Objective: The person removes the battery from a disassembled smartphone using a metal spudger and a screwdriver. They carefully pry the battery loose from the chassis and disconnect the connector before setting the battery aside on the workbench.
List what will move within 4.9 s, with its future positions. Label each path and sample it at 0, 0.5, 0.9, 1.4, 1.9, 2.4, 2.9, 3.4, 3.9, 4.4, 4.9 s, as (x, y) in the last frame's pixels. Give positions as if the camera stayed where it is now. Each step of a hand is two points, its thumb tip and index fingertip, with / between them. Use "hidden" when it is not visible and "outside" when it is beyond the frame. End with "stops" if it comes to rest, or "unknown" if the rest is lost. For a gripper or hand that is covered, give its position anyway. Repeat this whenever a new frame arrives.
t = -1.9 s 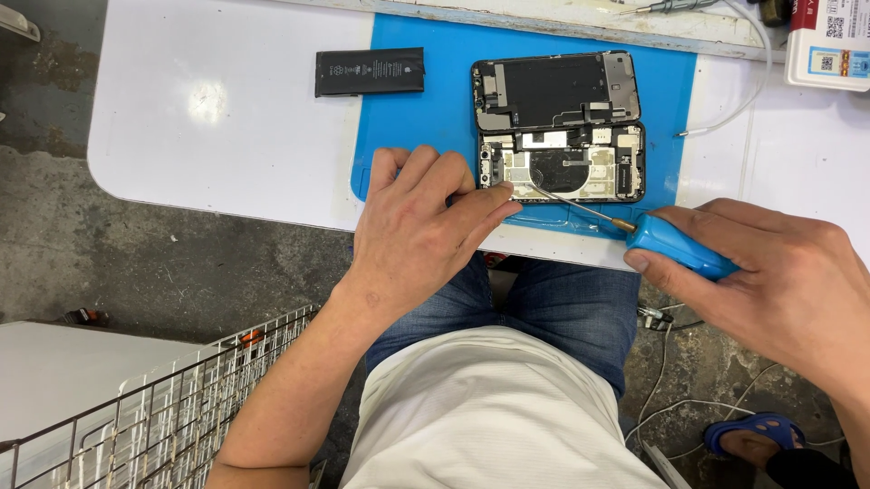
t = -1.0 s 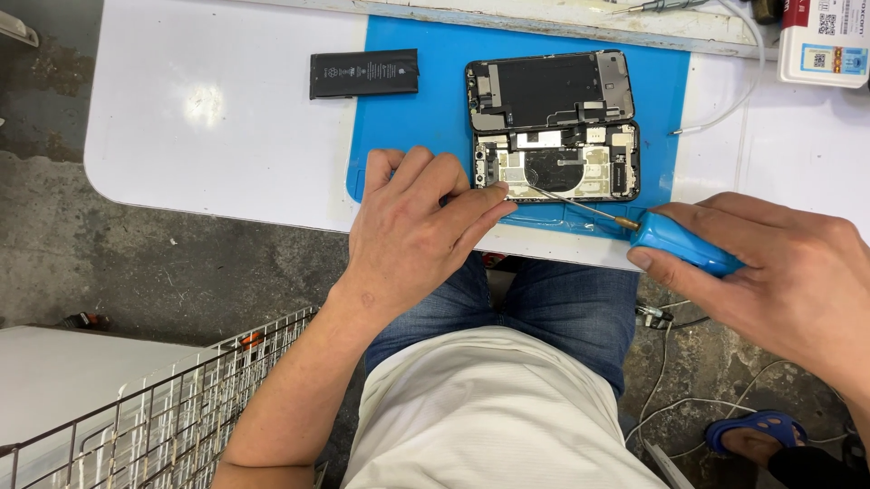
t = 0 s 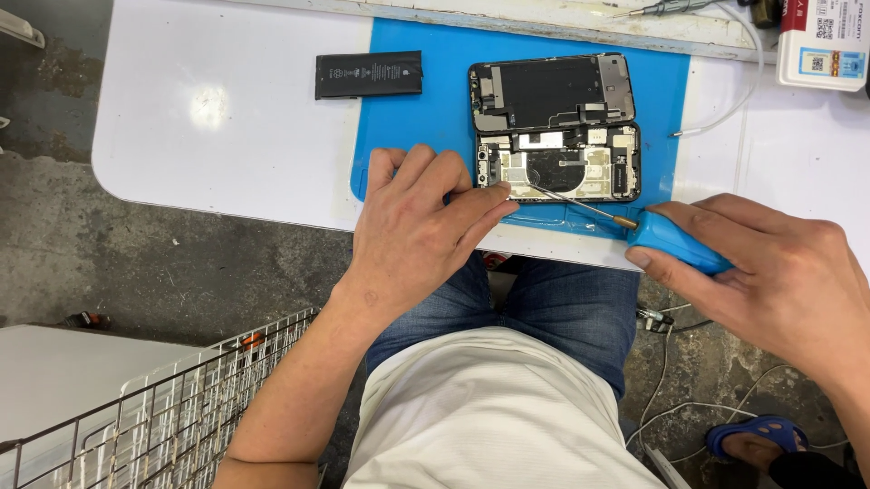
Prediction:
blue-handled screwdriver: (666, 239) (680, 240) (664, 239) (665, 237) (685, 275) (723, 333) (667, 247) (657, 246) (651, 246) (654, 245) (681, 266)
left hand: (514, 201)/(504, 189) (515, 202)/(505, 190) (514, 205)/(505, 190) (517, 204)/(506, 189) (542, 245)/(525, 201) (412, 377)/(394, 387) (437, 261)/(433, 253) (515, 211)/(500, 196) (514, 209)/(501, 197) (516, 212)/(497, 198) (516, 213)/(496, 191)
right hand: (646, 266)/(661, 214) (659, 263)/(668, 215) (644, 267)/(660, 213) (645, 266)/(661, 209) (656, 315)/(663, 251) (701, 390)/(684, 295) (646, 275)/(657, 228) (639, 277)/(658, 226) (634, 274)/(654, 224) (639, 276)/(656, 225) (656, 296)/(668, 235)

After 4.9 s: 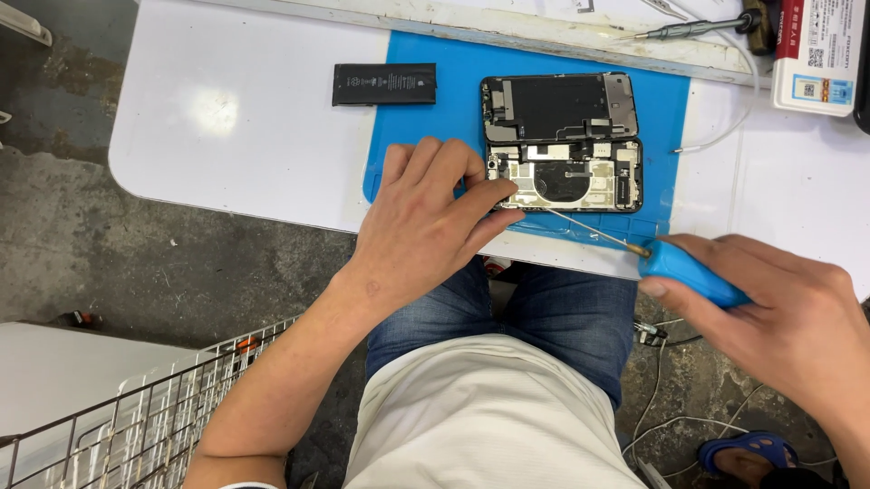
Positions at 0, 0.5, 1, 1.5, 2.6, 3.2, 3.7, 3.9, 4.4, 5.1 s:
blue-handled screwdriver: (678, 268) (651, 247) (678, 251) (690, 304) (661, 249) (661, 253) (661, 255) (663, 253) (687, 252) (660, 251)
left hand: (523, 211)/(504, 190) (519, 212)/(500, 197) (522, 206)/(490, 211) (524, 258)/(518, 234) (532, 213)/(520, 201) (532, 211)/(511, 205) (533, 210)/(509, 208) stops
right hand: (654, 296)/(666, 238) (636, 277)/(654, 229) (667, 274)/(674, 231) (659, 338)/(668, 273) (641, 272)/(657, 225) (643, 281)/(661, 231) (644, 281)/(660, 234) (644, 278)/(659, 231) (668, 271)/(678, 227) (640, 273)/(658, 231)

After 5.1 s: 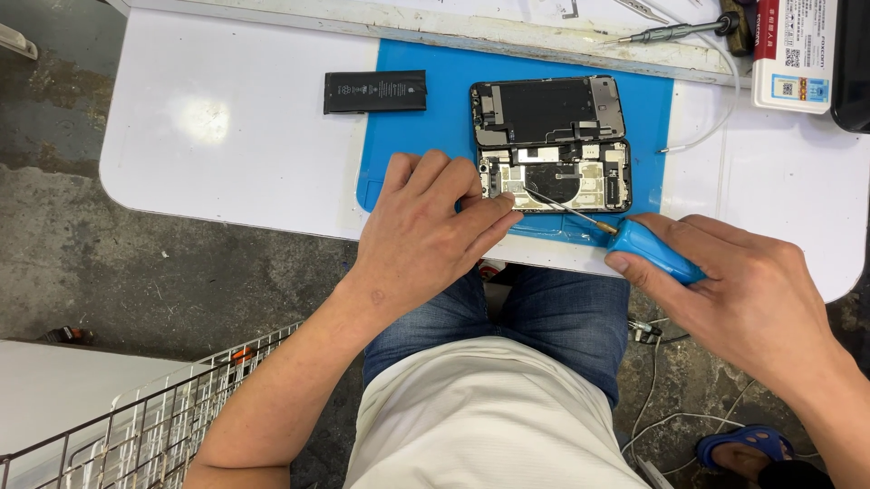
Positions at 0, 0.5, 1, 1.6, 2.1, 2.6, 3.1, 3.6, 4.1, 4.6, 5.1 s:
blue-handled screwdriver: (643, 246) (658, 252) (690, 262) (639, 247) (670, 258) (640, 252) (637, 247) (658, 252) (648, 246) (645, 247) (701, 255)
left hand: (518, 213)/(492, 211) (516, 203)/(486, 215) (532, 209)/(480, 221) (527, 209)/(497, 211) (525, 205)/(485, 222) (531, 211)/(490, 223) (530, 211)/(492, 222) (532, 209)/(482, 227) (535, 212)/(497, 222) stops
right hand: (624, 268)/(641, 226) (643, 280)/(655, 237) (669, 281)/(680, 245) (625, 276)/(638, 227) (656, 280)/(661, 239) (626, 280)/(633, 233) (624, 275)/(634, 228) (645, 274)/(652, 231) (636, 272)/(638, 229) (631, 280)/(648, 225) (671, 277)/(677, 233)

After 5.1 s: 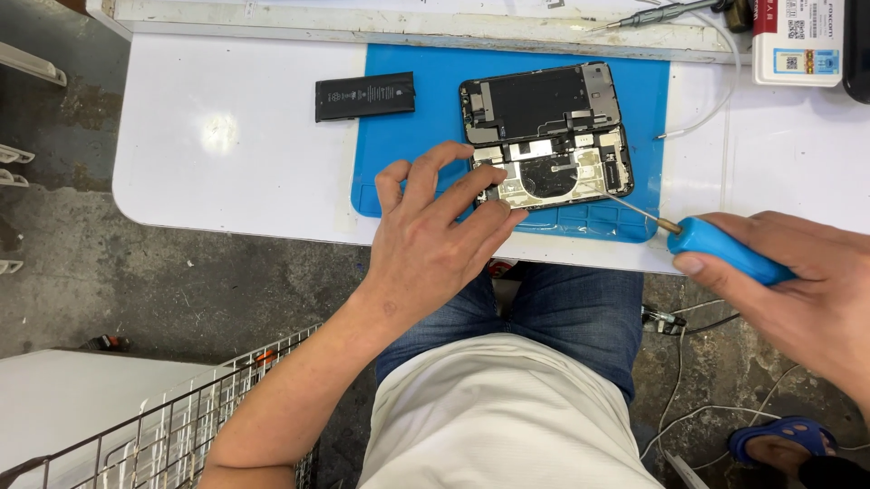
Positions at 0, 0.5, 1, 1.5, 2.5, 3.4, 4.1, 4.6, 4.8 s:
blue-handled screwdriver: (711, 244) (637, 244) (636, 241) (671, 246) (655, 241) (654, 244) (646, 244) (637, 234) (636, 232)
right hand: (679, 269)/(685, 223) (621, 278)/(637, 219) (620, 271)/(637, 216) (652, 272)/(663, 221) (637, 266)/(651, 221) (642, 275)/(652, 222) (630, 268)/(645, 220) (615, 254)/(632, 208) (617, 251)/(632, 207)

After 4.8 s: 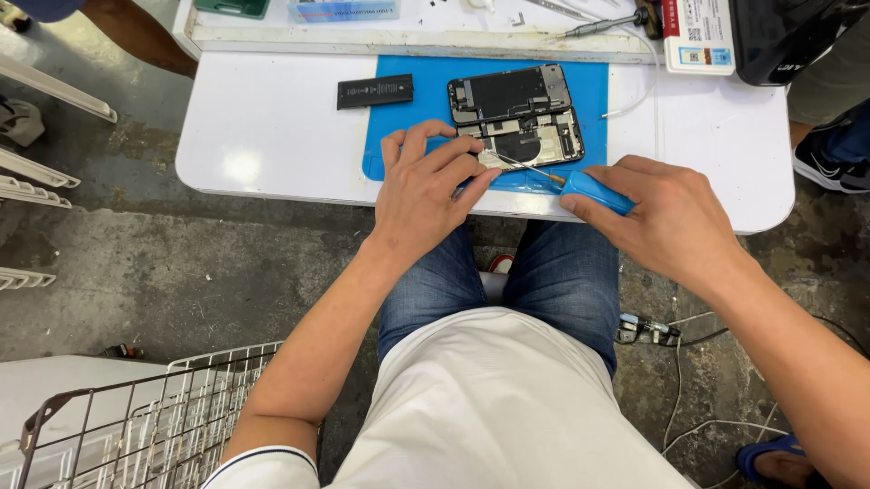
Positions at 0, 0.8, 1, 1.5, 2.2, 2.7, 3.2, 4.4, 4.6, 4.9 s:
blue-handled screwdriver: (587, 190) (653, 241) (634, 304) (692, 310) (603, 201) stops
left hand: (497, 170)/(479, 176) (523, 197)/(508, 157) (524, 273)/(514, 271) (431, 307)/(407, 318) (501, 181)/(495, 165) (506, 175)/(495, 174) stops
right hand: (572, 205)/(584, 172) (632, 269)/(640, 229) (623, 332)/(613, 281) (680, 348)/(664, 293) (588, 217)/(603, 183) stops

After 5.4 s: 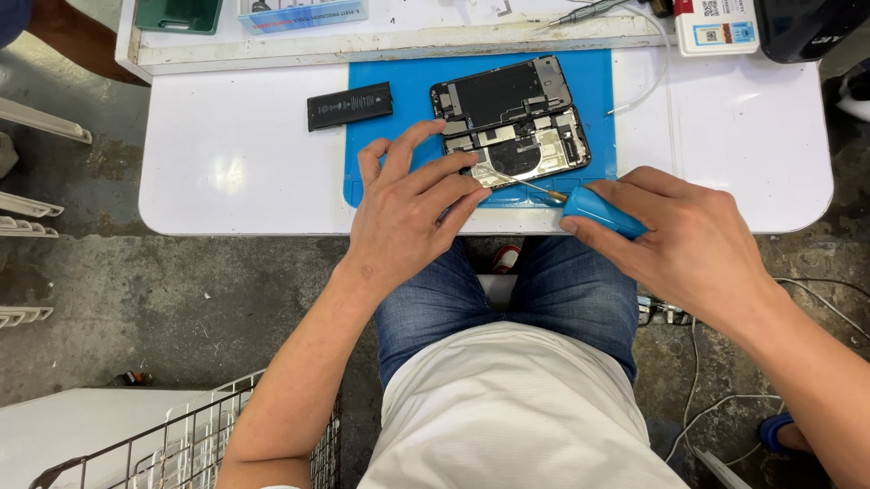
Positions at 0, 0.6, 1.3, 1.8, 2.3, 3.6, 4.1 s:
blue-handled screwdriver: (591, 208) (591, 210) (604, 212) (609, 209) (605, 211) stops
right hand: (576, 228)/(594, 189) (575, 229)/(593, 187) (587, 235)/(606, 192) (594, 241)/(614, 193) (591, 241)/(610, 193) (592, 244)/(610, 195) (593, 248)/(613, 197)

